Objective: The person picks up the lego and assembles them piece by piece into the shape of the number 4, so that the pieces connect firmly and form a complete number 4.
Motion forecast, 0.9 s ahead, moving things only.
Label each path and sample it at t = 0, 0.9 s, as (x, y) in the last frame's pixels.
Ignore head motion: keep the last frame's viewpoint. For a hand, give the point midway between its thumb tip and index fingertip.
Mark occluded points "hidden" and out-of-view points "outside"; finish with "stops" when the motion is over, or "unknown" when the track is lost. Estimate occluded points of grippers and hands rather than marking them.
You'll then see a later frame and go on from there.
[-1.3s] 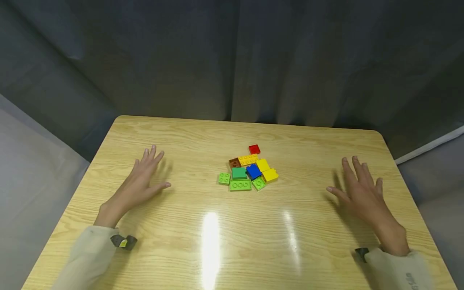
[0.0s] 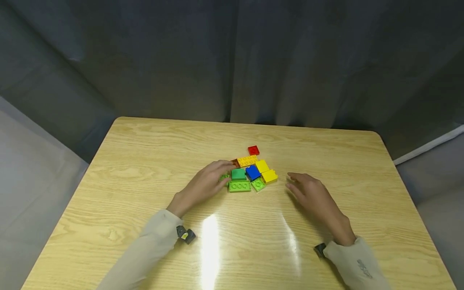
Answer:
right hand: (293, 178) (279, 175)

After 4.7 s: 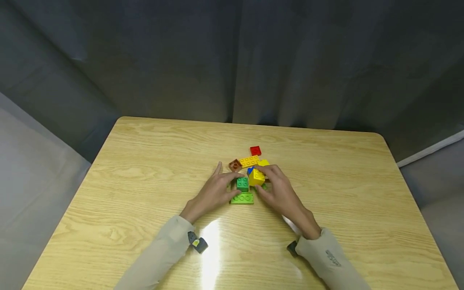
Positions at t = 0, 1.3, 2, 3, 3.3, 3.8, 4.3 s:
yellow square brick: (257, 178) (249, 179) stops
right hand: (261, 176) (254, 178) (251, 179) stops

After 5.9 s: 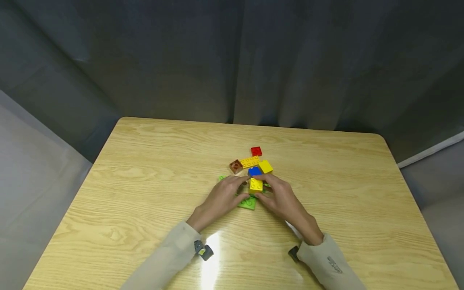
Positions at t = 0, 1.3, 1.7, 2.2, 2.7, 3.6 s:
long lime green plate: (247, 203) (244, 203) (241, 202) (240, 194) (241, 189) (250, 182)
left hand: (256, 186) (252, 202) (250, 201) (249, 189) (248, 181) (257, 174)

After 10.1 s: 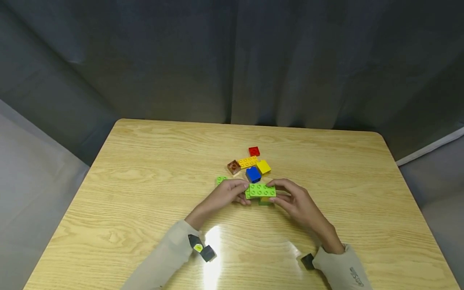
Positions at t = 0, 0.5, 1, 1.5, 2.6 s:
left hand: (257, 186) (255, 182) (252, 186) (250, 185) (251, 165)

